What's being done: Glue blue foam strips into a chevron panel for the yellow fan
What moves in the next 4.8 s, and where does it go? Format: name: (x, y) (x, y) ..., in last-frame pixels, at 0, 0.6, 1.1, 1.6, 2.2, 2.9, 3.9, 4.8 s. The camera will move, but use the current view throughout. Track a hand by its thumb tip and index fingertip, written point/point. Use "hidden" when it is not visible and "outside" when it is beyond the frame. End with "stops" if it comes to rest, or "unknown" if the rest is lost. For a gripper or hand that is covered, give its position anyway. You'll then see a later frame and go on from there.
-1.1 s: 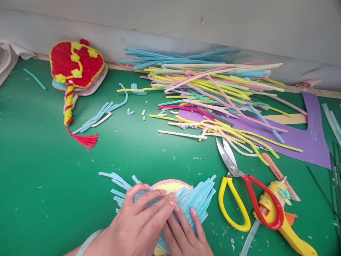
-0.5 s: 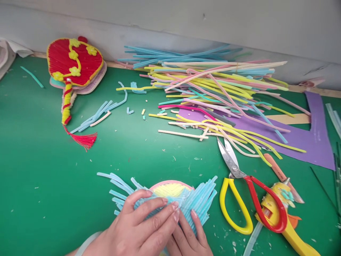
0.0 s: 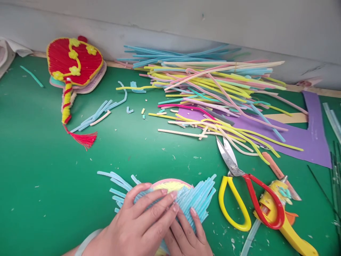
yellow fan with blue chevron panel and pink handle: (170, 211) (170, 217) (173, 224) (171, 236) (165, 241) (165, 242) (166, 238) (168, 240)
left hand: (162, 228)/(175, 211) (168, 219)/(179, 207) (160, 230)/(174, 216) outside outside outside outside outside/(173, 232)
right hand: (157, 250)/(156, 218) outside/(157, 220) outside outside outside outside outside outside

